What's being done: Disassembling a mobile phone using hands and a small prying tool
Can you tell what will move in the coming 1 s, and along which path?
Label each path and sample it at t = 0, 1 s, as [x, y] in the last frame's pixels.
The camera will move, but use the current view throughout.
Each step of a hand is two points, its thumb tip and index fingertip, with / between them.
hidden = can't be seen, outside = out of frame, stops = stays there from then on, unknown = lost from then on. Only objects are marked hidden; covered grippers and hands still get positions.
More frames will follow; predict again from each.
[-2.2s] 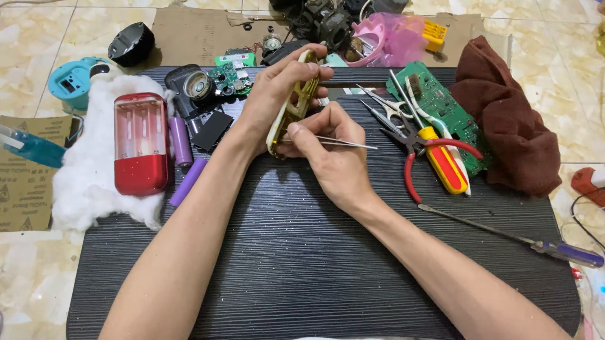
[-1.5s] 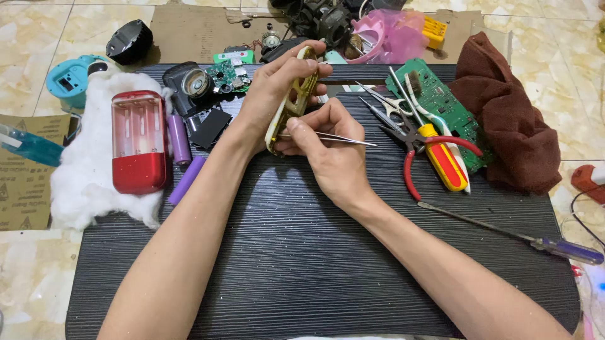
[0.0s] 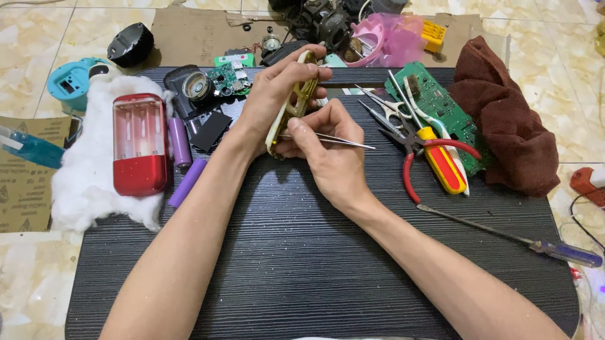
right hand: [290, 121]/[304, 132] [280, 144]/[291, 141]

